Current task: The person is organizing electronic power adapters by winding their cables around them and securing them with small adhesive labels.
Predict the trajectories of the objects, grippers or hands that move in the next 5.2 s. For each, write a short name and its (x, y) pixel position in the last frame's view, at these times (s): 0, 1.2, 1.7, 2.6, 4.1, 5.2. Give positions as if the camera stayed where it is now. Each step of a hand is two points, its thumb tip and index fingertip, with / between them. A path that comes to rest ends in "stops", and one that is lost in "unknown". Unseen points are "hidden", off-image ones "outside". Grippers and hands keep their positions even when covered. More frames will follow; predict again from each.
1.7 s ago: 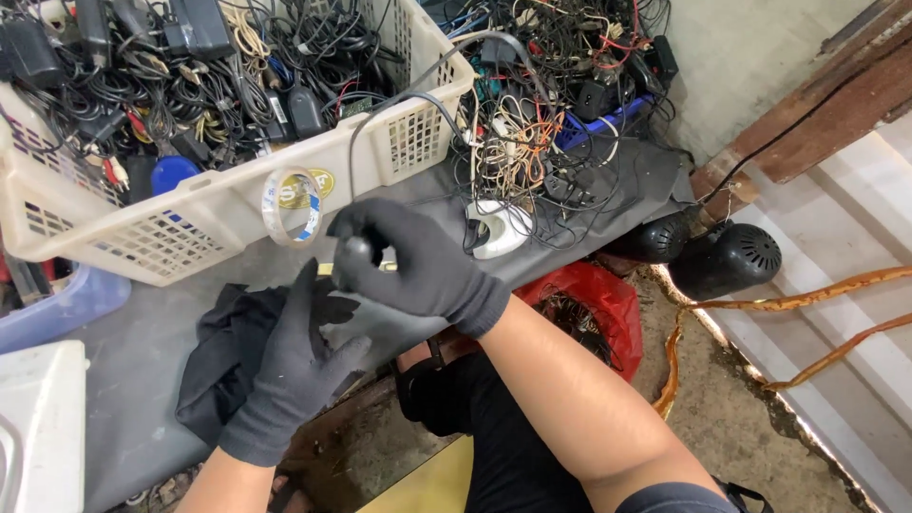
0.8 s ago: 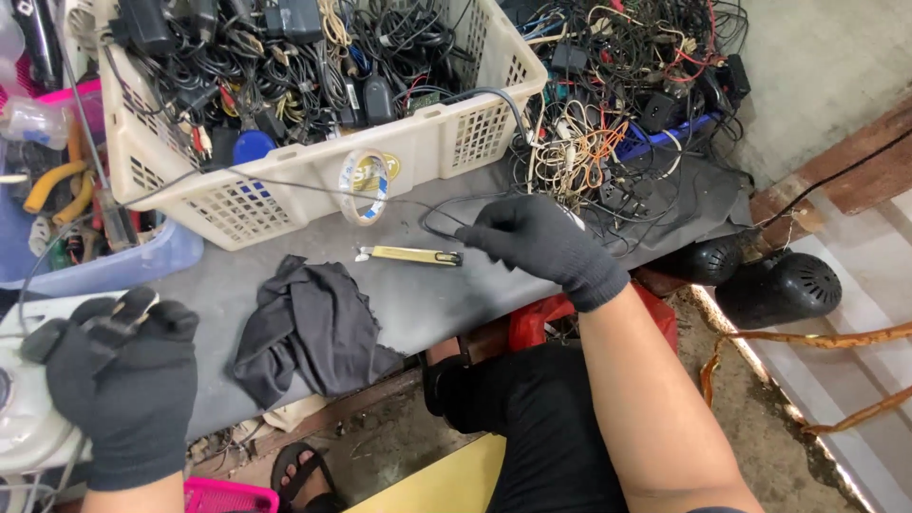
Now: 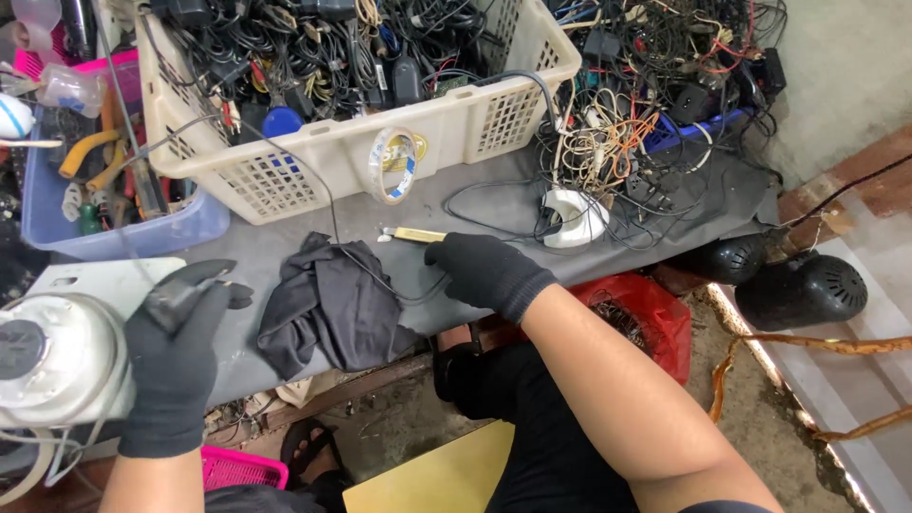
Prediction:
black power adapter with cable: (174, 299) (200, 313) (182, 313) (197, 296) (201, 270) (212, 274)
dark gray cloth: (331, 309) (331, 309) (331, 309) (316, 308) (317, 269) (318, 260)
left hand: (223, 290)/(231, 265) (238, 317)/(177, 259) (165, 273)/(191, 269) (192, 279)/(177, 266) (170, 254)/(183, 231) (166, 255)/(189, 244)
right hand: (454, 290)/(429, 264) (264, 264)/(248, 257) (228, 267)/(206, 245) (254, 278)/(250, 269) (313, 203)/(317, 209) (268, 208)/(275, 215)

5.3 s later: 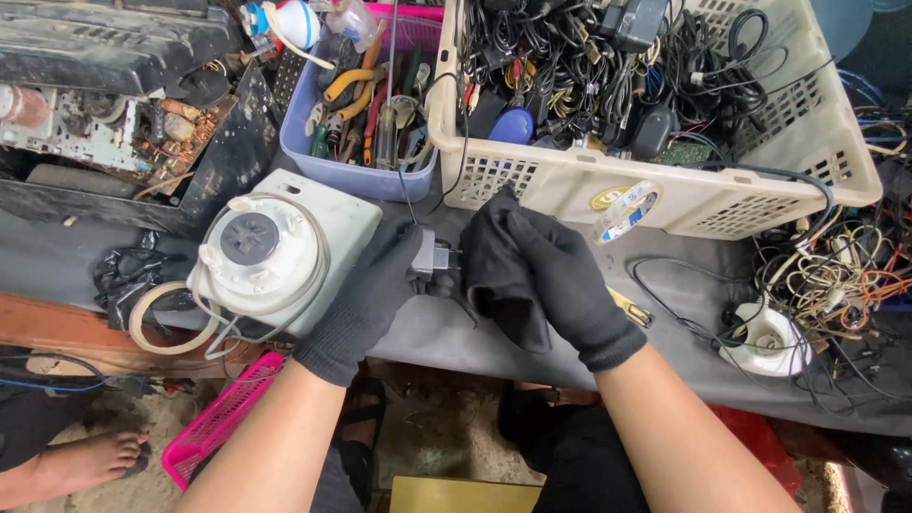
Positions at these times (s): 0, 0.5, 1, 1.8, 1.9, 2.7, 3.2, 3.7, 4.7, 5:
black power adapter with cable: (426, 252) hidden hidden (418, 261) (426, 260) (426, 268) (441, 267) (435, 240) (417, 251) (416, 251)
dark gray cloth: (502, 271) (489, 261) (487, 250) (482, 265) (484, 269) (471, 291) (490, 270) (488, 263) (453, 281) (457, 289)
left hand: (413, 223)/(424, 218) (442, 229)/(445, 225) (422, 277)/(416, 246) (414, 253)/(423, 247) (416, 255)/(420, 246) (420, 255)/(418, 232) (432, 249)/(422, 235) (439, 228)/(423, 219) (382, 217)/(418, 214) (397, 238)/(405, 218)
right hand: (509, 216)/(495, 215) (418, 297)/(416, 268) (431, 270)/(447, 247) (441, 287)/(431, 294) (436, 259)/(462, 261) (446, 275)/(442, 270) (444, 265)/(441, 268) (440, 229)/(429, 248) (462, 231)/(447, 238) (428, 255)/(427, 253)

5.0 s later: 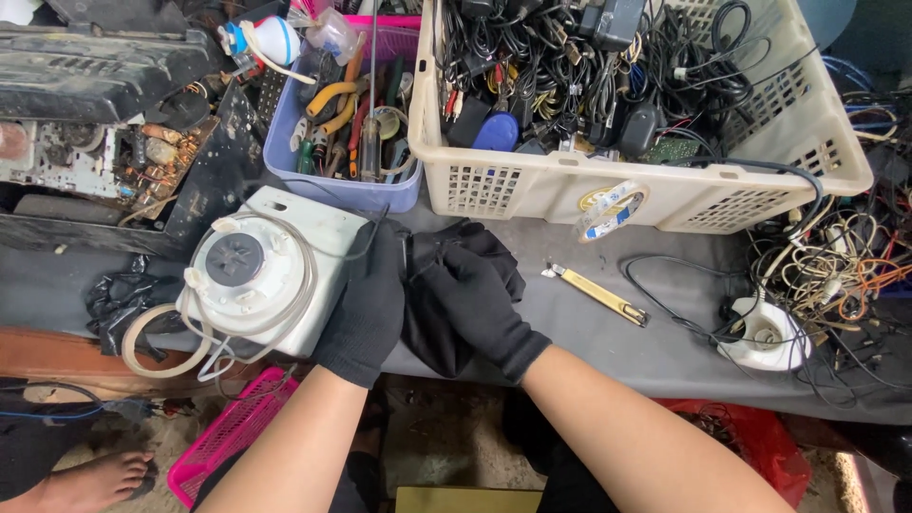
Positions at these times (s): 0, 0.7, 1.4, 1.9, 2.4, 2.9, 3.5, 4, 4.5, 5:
dark gray cloth: (449, 292) (453, 298) (462, 296) (442, 292) (446, 298) (446, 297) (430, 296) (427, 301) (431, 299) (455, 281)
left hand: (384, 245)/(392, 224) (402, 238)/(379, 226) (400, 247)/(392, 229) (388, 243)/(374, 216) (398, 235)/(383, 215) (392, 230)/(373, 215) (372, 249)/(349, 228) (363, 228)/(398, 239) (358, 225)/(393, 234) (392, 235)/(374, 205)
right hand: (418, 260)/(418, 258) (416, 261)/(419, 275) (420, 262)/(436, 287) (454, 227)/(449, 229) (427, 262)/(427, 259) (438, 253)/(440, 265) (401, 270)/(396, 262) (401, 269)/(411, 262) (415, 266)/(418, 252) (450, 238)/(432, 247)

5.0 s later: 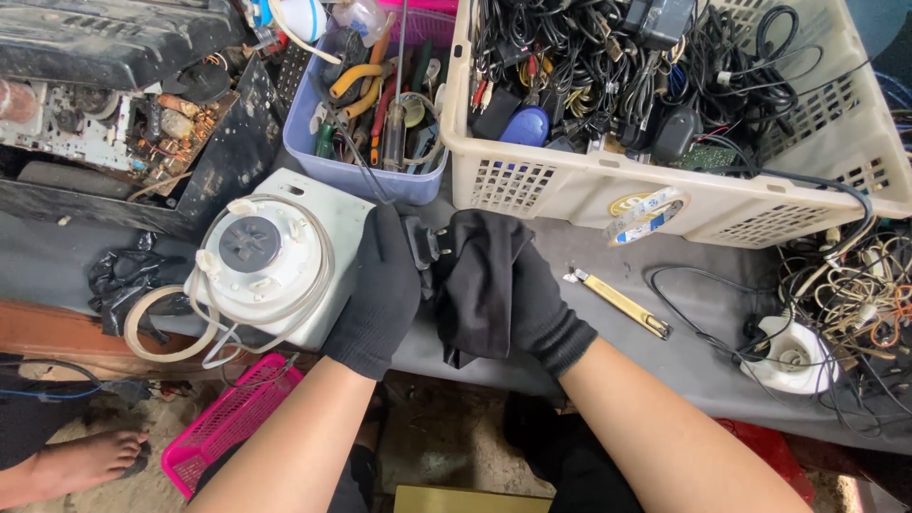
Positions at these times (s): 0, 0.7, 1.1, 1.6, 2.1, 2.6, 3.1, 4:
black power adapter with cable: (420, 244) (436, 257) (442, 256) (431, 254) (434, 248) (441, 255) (434, 250) (429, 246)
dark gray cloth: (477, 285) (464, 296) (469, 303) (461, 303) (464, 293) (461, 293) (458, 287) (454, 285)
left hand: (413, 233)/(396, 200) (429, 233)/(423, 221) (430, 228)/(420, 219) (437, 228)/(427, 231) (411, 235)/(418, 219) (434, 235)/(426, 221) (439, 234)/(424, 221) (432, 228)/(405, 212)
right hand: (475, 240)/(455, 247) (464, 264)/(464, 268) (463, 268)/(457, 268) (452, 278)/(444, 258) (476, 233)/(464, 253) (458, 243)/(458, 232) (443, 255)/(438, 250) (447, 258)/(438, 264)

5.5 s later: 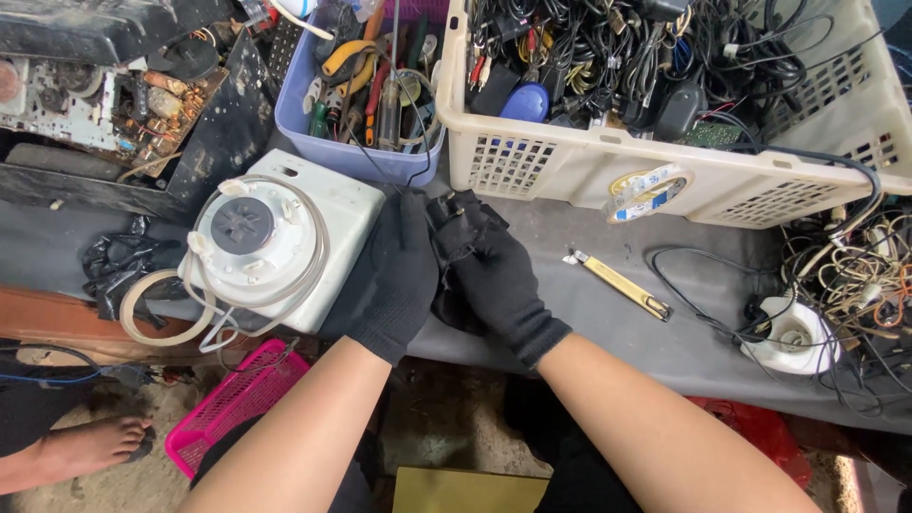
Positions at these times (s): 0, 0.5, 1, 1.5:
left hand: (423, 195)/(407, 196) (408, 201)/(404, 200) (393, 202)/(420, 192) (443, 244)/(434, 211)
right hand: (437, 221)/(448, 226) (454, 235)/(457, 238) (455, 232)/(459, 239) (468, 244)/(461, 240)

